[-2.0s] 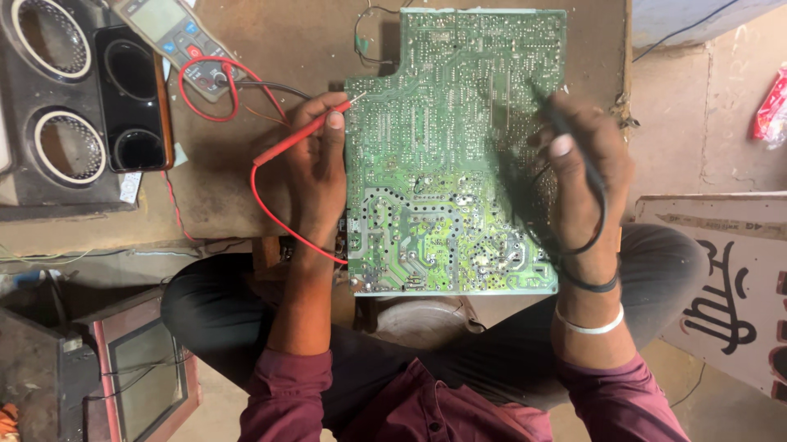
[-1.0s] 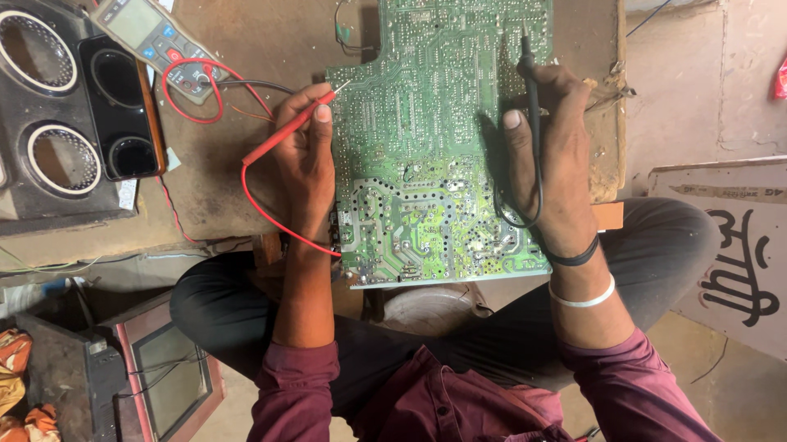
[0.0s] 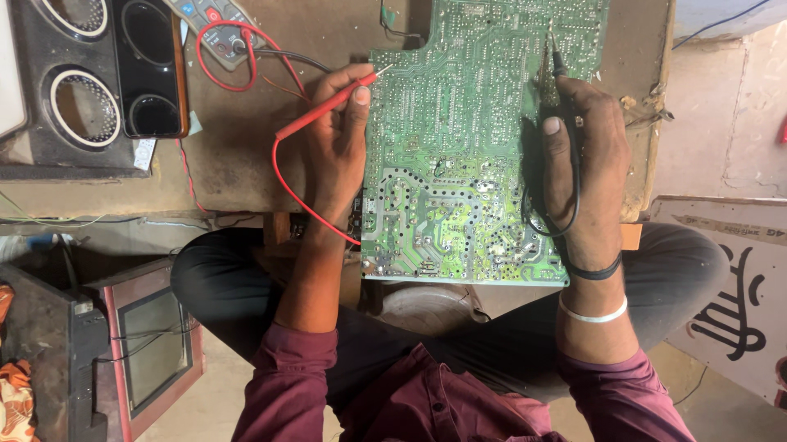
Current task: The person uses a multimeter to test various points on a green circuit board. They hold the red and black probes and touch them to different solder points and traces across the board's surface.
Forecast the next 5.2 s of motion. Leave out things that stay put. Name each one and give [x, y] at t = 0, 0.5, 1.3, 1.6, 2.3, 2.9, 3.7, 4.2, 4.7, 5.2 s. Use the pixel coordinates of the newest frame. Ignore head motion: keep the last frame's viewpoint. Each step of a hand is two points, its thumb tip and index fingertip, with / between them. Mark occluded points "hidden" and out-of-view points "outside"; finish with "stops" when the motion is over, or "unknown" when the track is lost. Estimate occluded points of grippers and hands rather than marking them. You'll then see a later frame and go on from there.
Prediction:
black multimeter probe: [564, 96] [582, 80] [577, 82] [575, 81] [611, 84] [610, 91] [599, 72] [582, 80] [565, 88] [554, 87]
right hand: [553, 118]/[563, 91] [564, 118]/[590, 65] [571, 118]/[582, 72] [570, 119]/[586, 70] [599, 113]/[624, 63] [598, 109]/[618, 67] [575, 109]/[582, 77] [542, 116]/[564, 80] [525, 123]/[553, 88] [525, 130]/[547, 90]

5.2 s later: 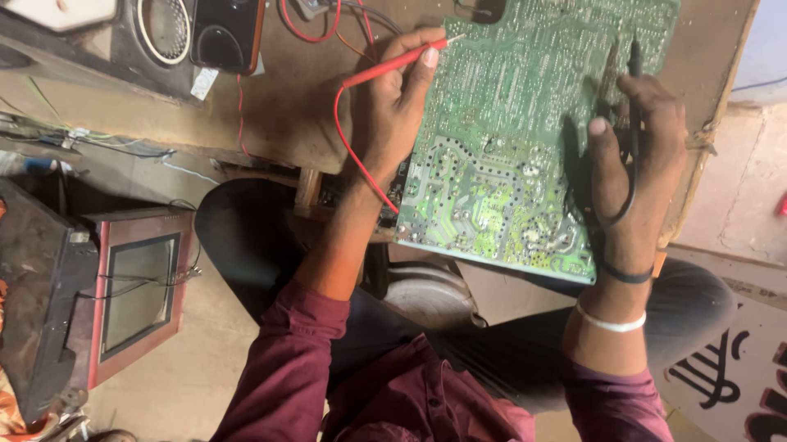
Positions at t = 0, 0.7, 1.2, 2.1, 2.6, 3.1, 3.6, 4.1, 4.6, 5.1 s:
black multimeter probe: [635, 86] [580, 160] [590, 138] [591, 178] [593, 177] [593, 175] [597, 177] [634, 194] [629, 179] [630, 178]
left hand: [434, 55]/[440, 35] [438, 55]/[443, 37] [435, 55]/[442, 35] [440, 53]/[445, 34] [437, 58]/[444, 38] [439, 66]/[462, 57] [442, 59]/[460, 52] stops
right hand: [596, 124]/[625, 89] [583, 166]/[583, 154] [590, 152]/[585, 130] [563, 171]/[558, 154] [564, 170]/[559, 156] [564, 163]/[561, 149] [570, 167]/[565, 154] [607, 169]/[605, 159] [603, 164]/[595, 153] [601, 160]/[595, 149]

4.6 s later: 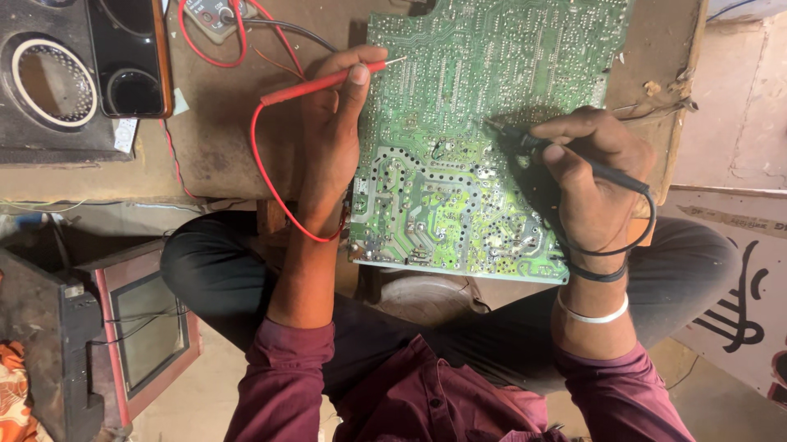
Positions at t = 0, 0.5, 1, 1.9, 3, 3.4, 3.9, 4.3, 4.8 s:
black multimeter probe: [584, 163] [585, 162] [586, 161] [544, 154] [581, 143] [579, 155] stops
right hand: [554, 151]/[545, 139] [551, 147]/[544, 135] [550, 147]/[544, 136] [507, 146]/[511, 123] [559, 120]/[554, 94] [539, 132]/[541, 113] [542, 149]/[531, 133] stops

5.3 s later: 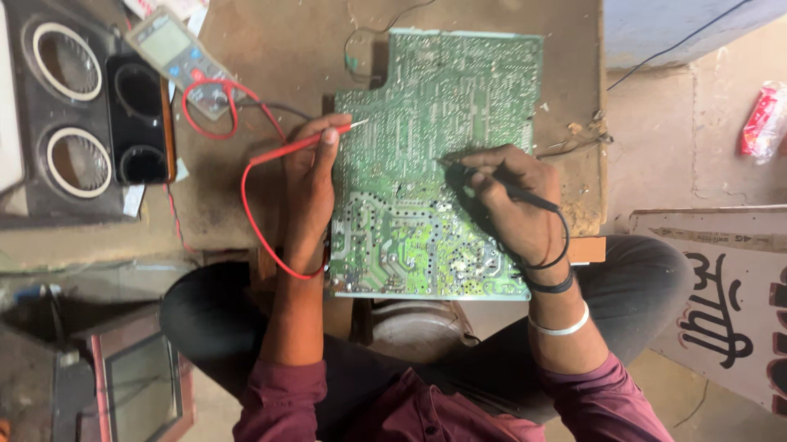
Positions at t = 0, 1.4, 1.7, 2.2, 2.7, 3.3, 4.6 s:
black multimeter probe: [507, 188] [510, 192] [510, 189] [509, 193] [510, 193] [510, 193] [482, 192]
right hand: [479, 178]/[470, 164] [482, 182]/[473, 168] [481, 180]/[473, 167] [481, 183]/[471, 167] [479, 184]/[472, 168] [480, 182]/[470, 168] [460, 189]/[461, 173]

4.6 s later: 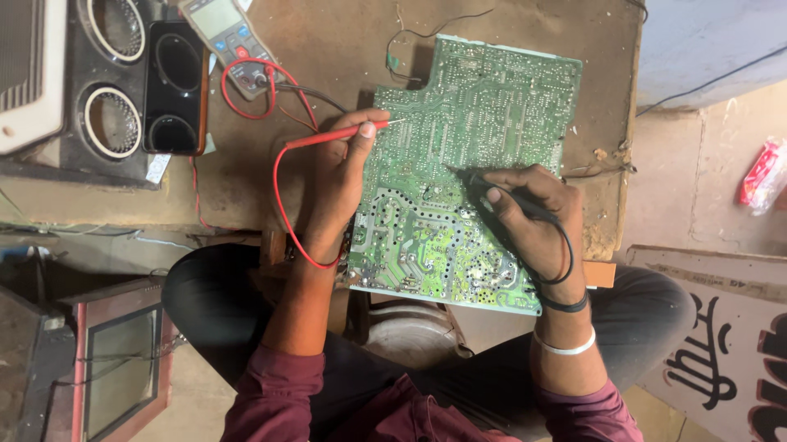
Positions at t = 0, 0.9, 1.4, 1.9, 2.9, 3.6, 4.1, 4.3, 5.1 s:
red multimeter probe: [338, 134] [314, 127] [321, 131] stops
left hand: [369, 125]/[382, 117] [335, 113]/[355, 104] [337, 114]/[353, 95] [333, 115]/[352, 95] [341, 116]/[358, 98] [332, 117]/[350, 98] [338, 116]/[355, 100] stops

